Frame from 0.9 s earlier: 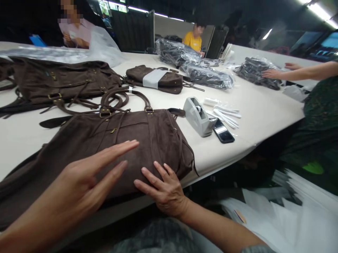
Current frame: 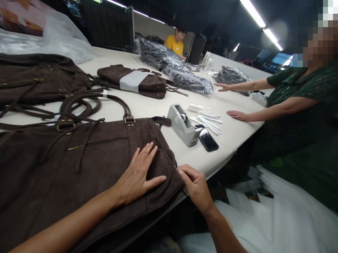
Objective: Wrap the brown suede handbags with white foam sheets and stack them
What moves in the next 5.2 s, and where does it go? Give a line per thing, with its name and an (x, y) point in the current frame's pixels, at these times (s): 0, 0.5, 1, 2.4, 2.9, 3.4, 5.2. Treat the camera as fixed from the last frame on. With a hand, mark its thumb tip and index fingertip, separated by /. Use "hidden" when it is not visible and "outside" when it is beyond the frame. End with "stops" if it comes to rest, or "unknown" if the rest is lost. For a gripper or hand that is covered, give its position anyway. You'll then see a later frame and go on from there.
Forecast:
brown suede handbag: (84, 176) (66, 190) (84, 183) (93, 202) (47, 209) outside (108, 177)
left hand: (162, 176)/(158, 147) (166, 183)/(163, 154) (169, 191)/(165, 156) (91, 151)/(92, 137) outside outside outside
right hand: (183, 169)/(176, 174) (169, 179)/(167, 194) (179, 188)/(173, 193) unknown

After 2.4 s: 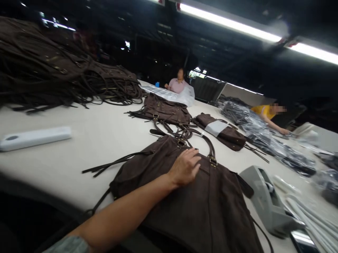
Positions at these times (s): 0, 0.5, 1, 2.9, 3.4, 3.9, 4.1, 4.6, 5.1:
brown suede handbag: (185, 200) (177, 185) (164, 181) (177, 187) (174, 183) (177, 189) (172, 190) (173, 194) (175, 192)
left hand: (199, 166)/(202, 158) (129, 180)/(127, 178) (125, 183)/(130, 178) (169, 173)/(180, 170) (199, 158)/(201, 158) (177, 142)/(176, 135) (175, 145)/(172, 137) (168, 145)/(162, 136) (174, 140)/(168, 135)

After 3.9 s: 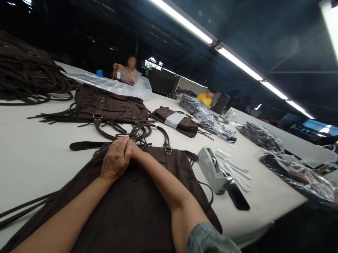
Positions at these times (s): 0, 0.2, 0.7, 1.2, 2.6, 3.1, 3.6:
brown suede handbag: (137, 200) (132, 204) (135, 206) (136, 203) (135, 191) (135, 183) (128, 189)
left hand: (129, 147)/(128, 138) (129, 150)/(124, 141) (121, 151)/(110, 143) (127, 144)/(119, 139) outside/(172, 225) (153, 220)/(174, 209) (148, 239)/(170, 227)

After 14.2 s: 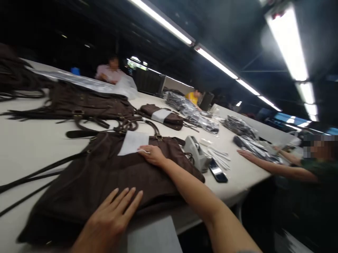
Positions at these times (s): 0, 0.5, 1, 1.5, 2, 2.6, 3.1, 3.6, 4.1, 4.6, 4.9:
brown suede handbag: (116, 179) (121, 181) (124, 182) (138, 179) (135, 173) (137, 174) (137, 171) (137, 172) (135, 176) (124, 182) (128, 183)
white foam sheet: (133, 143) (145, 135) (139, 137) (145, 138) (134, 130) (138, 131) (134, 127) (133, 125) (145, 140) (141, 150) (139, 151)
right hand: (136, 152)/(133, 152) (155, 140)/(152, 140) (148, 143)/(147, 146) (150, 144)/(149, 142) (141, 131)/(142, 132) (150, 129)/(147, 131) (138, 136)/(138, 134) (154, 129)/(154, 130) (161, 131)/(163, 131) (150, 134)/(149, 126) (137, 147)/(133, 145)

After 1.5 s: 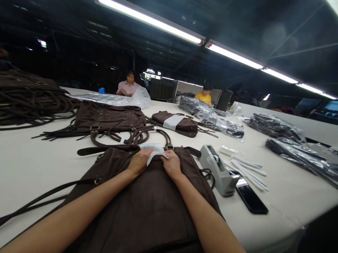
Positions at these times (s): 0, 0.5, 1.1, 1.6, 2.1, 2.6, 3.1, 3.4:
brown suede handbag: (148, 200) (145, 192) (147, 193) (147, 190) (148, 190) (146, 196) (132, 206) (136, 207)
white foam sheet: (156, 150) (144, 142) (148, 142) (143, 140) (142, 138) (154, 155) (149, 167) (148, 167)
left hand: (153, 156)/(154, 151) (139, 144)/(145, 141) (143, 145)/(149, 143) (138, 138)/(140, 136) (137, 137)/(139, 137) (143, 157)/(152, 158) (139, 176)/(151, 173) (134, 181)/(150, 172)
right hand: (161, 158)/(160, 154) (152, 142)/(153, 143) (161, 140)/(159, 141) (149, 148)/(149, 145) (166, 138)/(166, 140) (173, 140)/(176, 140) (160, 147)/(158, 137) (147, 162)/(143, 160)

